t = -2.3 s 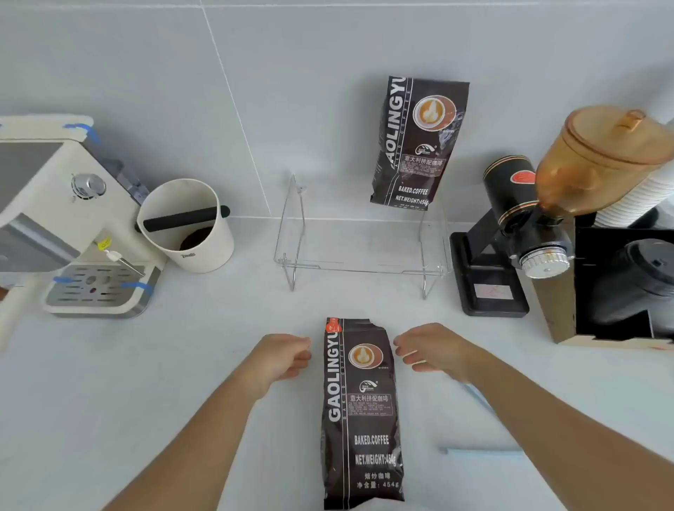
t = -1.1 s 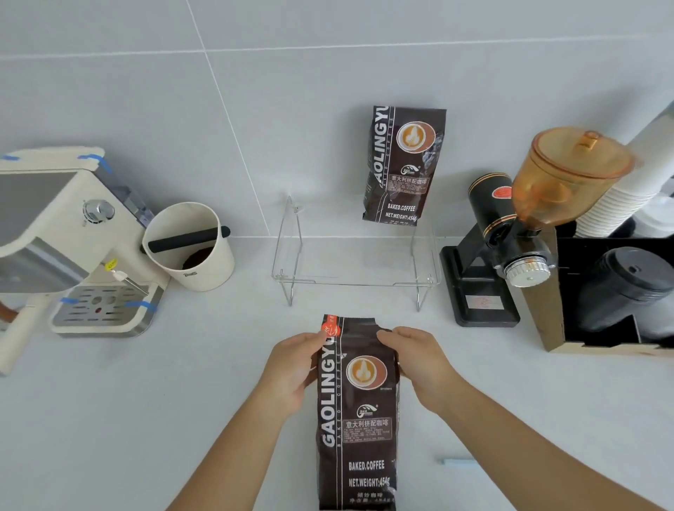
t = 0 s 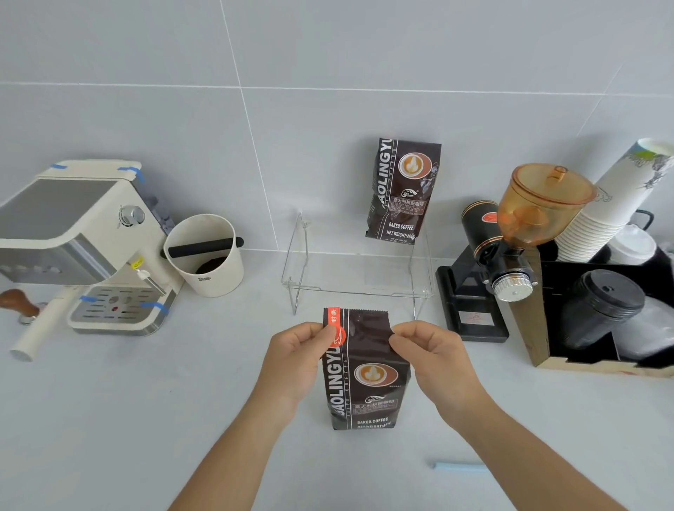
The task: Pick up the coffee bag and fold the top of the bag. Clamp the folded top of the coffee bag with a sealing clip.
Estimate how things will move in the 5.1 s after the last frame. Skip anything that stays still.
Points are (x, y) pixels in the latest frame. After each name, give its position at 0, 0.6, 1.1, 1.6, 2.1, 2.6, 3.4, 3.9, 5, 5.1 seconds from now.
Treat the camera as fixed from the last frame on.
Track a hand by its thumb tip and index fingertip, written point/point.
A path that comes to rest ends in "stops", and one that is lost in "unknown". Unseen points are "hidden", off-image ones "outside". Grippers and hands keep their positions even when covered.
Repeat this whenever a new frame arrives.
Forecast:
dark brown coffee bag: (363, 376) (364, 375) (363, 381) (363, 386) (364, 383) (364, 393) (368, 397) (373, 399) (377, 398) (379, 395)
light blue sealing clip: (471, 467) (471, 467) (471, 467) (471, 467) (471, 467) (471, 467) (471, 467) (471, 467) (478, 466) (476, 451)
left hand: (336, 328)/(346, 338) (335, 325)/(343, 337) (335, 342)/(336, 311) (334, 343)/(336, 347) (340, 343)/(341, 328) (342, 362)/(346, 365) (340, 363)/(347, 366) (340, 372)/(345, 377) (337, 368)/(353, 362) (335, 365)/(357, 360)
right hand: (391, 342)/(387, 341) (385, 332)/(384, 322) (379, 342)/(371, 326) (381, 345)/(375, 346) (379, 341)/(373, 338) (371, 354)/(367, 359) (394, 364)/(390, 365) (459, 380)/(454, 379) (516, 442)/(513, 451) (516, 432)/(512, 440)

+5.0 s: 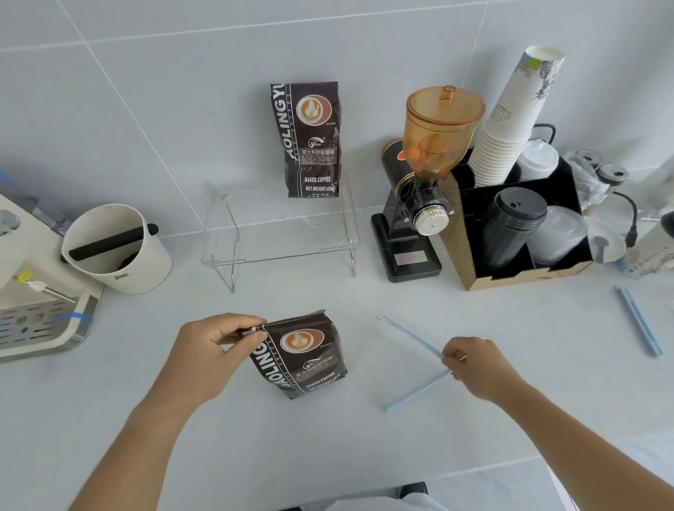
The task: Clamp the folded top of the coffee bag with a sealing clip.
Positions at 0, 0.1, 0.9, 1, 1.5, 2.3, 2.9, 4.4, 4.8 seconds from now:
light blue sealing clip: (420, 390) (415, 378) (318, 325) (307, 326) (284, 338) (282, 337) (280, 326) (280, 314) (289, 316)
left hand: (260, 336)/(270, 326) (257, 333)/(271, 323) (245, 334)/(252, 319) (246, 334)/(247, 322) (239, 336)/(244, 327) (237, 330)/(243, 326) (236, 351)/(228, 298) (249, 344)/(244, 323) (280, 375)/(272, 339)
right hand: (450, 360)/(448, 369) (448, 352)/(445, 360) (363, 294)/(360, 298) (350, 294)/(347, 298) (326, 302)/(320, 306) (328, 331)/(316, 314) (327, 326)/(319, 317) (325, 342)/(315, 304) (330, 365)/(323, 325)

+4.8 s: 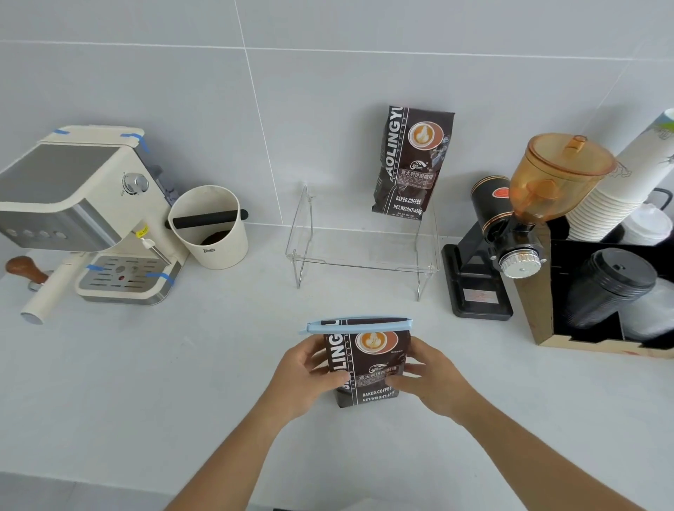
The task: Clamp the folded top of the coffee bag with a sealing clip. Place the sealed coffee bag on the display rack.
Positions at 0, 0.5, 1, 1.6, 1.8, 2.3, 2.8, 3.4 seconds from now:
dark brown coffee bag: (368, 363) (364, 352) (364, 292) (337, 166) (333, 141) (334, 155) (335, 164) (339, 164)
light blue sealing clip: (360, 326) (356, 305) (361, 225) (326, 79) (320, 55) (327, 99) (329, 117) (334, 112)
left hand: (342, 380)/(339, 343) (349, 384)/(342, 354) (339, 320)/(329, 298) (314, 199)/(307, 174) (309, 169)/(302, 147) (315, 175)/(312, 161) (320, 179)/(315, 166) (324, 178)/(318, 165)
right hand: (390, 384)/(388, 342) (389, 379)/(384, 339) (383, 316)/(384, 288) (360, 192)/(358, 166) (350, 166)/(348, 138) (350, 177)/(348, 152) (349, 187)/(349, 160) (356, 186)/(353, 162)

